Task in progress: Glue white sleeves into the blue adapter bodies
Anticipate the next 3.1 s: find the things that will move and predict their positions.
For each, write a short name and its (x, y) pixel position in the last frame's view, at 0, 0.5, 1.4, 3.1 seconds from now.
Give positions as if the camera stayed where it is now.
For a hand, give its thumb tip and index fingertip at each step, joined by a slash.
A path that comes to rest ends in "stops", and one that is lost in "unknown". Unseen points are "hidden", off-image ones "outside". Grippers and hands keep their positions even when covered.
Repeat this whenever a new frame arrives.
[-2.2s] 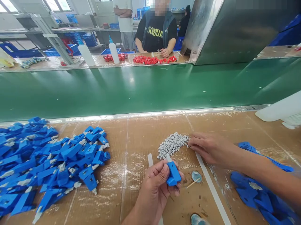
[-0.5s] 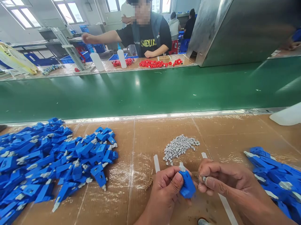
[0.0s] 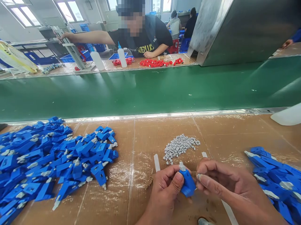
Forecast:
blue adapter body with white tip: (187, 182) (187, 183) (193, 194) outside
small white sleeve: (198, 177) (192, 176) (199, 188) hidden
left hand: (183, 173)/(195, 180) (186, 173)/(197, 182) (193, 186)/(204, 193) outside/(207, 220)
right hand: (197, 176)/(198, 185) (190, 174)/(193, 186) (201, 189)/(191, 178) outside/(228, 194)

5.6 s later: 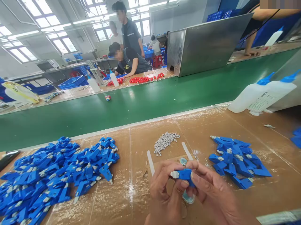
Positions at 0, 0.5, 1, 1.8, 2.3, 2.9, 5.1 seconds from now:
blue adapter body with white tip: (185, 176) (157, 156) (160, 156) (168, 163) (168, 164) (167, 163) (165, 162)
left hand: (183, 179)/(185, 169) (160, 150)/(161, 150) (161, 151)/(161, 150) (166, 155)/(173, 158) (166, 156)/(176, 161) (165, 156)/(173, 159) (161, 156)/(164, 155)
right hand: (193, 171)/(185, 171) (183, 187)/(178, 191) (194, 190)/(193, 199) (180, 151)/(181, 159) (175, 152)/(173, 158) (180, 156)/(178, 159) (169, 153)/(172, 159)

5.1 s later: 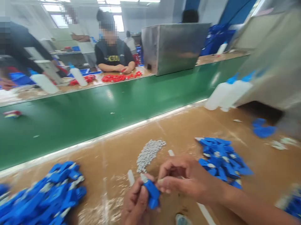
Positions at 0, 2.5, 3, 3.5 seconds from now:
left hand: (146, 186)/(150, 179) (127, 207)/(130, 190) (179, 198)/(173, 178) (172, 200)/(171, 180)

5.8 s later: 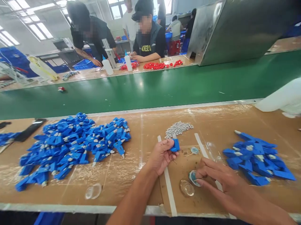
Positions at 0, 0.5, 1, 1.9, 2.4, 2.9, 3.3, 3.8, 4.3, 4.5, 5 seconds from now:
wooden glue toothpick: hidden (200, 172) (187, 141) (184, 142) (201, 167) hidden hidden hidden hidden hidden hidden
left hand: (175, 139)/(173, 144) (180, 143)/(180, 146) (179, 140)/(181, 148) (179, 141)/(184, 150) (178, 141)/(182, 146) (178, 142)/(180, 144) stops
right hand: (198, 177)/(201, 183) (202, 166)/(207, 177) (193, 140)/(189, 143) (190, 143)/(185, 147) (207, 165)/(202, 165) (202, 128)/(201, 132) (189, 131)/(188, 128) (190, 135)/(189, 138) (188, 137)/(188, 140) (191, 132)/(188, 136) (190, 131)/(190, 140)

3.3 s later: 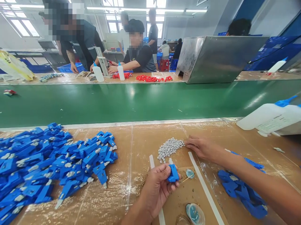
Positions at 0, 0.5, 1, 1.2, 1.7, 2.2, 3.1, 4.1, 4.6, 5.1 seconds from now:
blue adapter body with white tip: (235, 157) (235, 157) (235, 157) (235, 157) (235, 157) (235, 157) (235, 157) (235, 157) (213, 159) (188, 162)
small white sleeve: hidden (188, 162) (188, 164) (189, 159) (192, 160) (180, 162) (174, 168) hidden hidden hidden
left hand: (174, 165)/(176, 170) (173, 166)/(177, 170) (172, 166)/(176, 171) (172, 165)/(176, 170) (168, 165)/(175, 170) (166, 166)/(172, 167) (171, 168)/(175, 172) (175, 169)/(177, 179) unknown
right hand: (184, 149)/(182, 146) (189, 159)/(186, 161) (187, 162)/(185, 164) (189, 156)/(184, 159) (189, 155)/(188, 164) (180, 159)/(179, 169) (173, 166)/(176, 176) (176, 169)/(166, 171) unknown

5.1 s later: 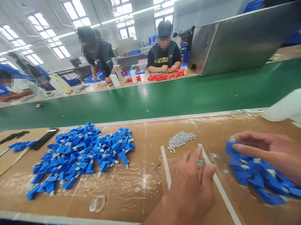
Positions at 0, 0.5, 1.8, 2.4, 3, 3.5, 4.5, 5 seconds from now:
blue adapter body with white tip: (194, 150) (171, 152) (172, 151) (177, 153) (177, 154) (176, 154) (167, 147) (173, 149)
wooden glue toothpick: hidden hidden (202, 178) (180, 144) (180, 147) (187, 150) hidden hidden
left hand: (212, 167)/(205, 150) (175, 145)/(177, 147) (173, 145)/(178, 148) (175, 145)/(181, 151) (176, 146)/(181, 153) (175, 146)/(181, 150) (168, 142)/(171, 144) (171, 145)/(172, 144)

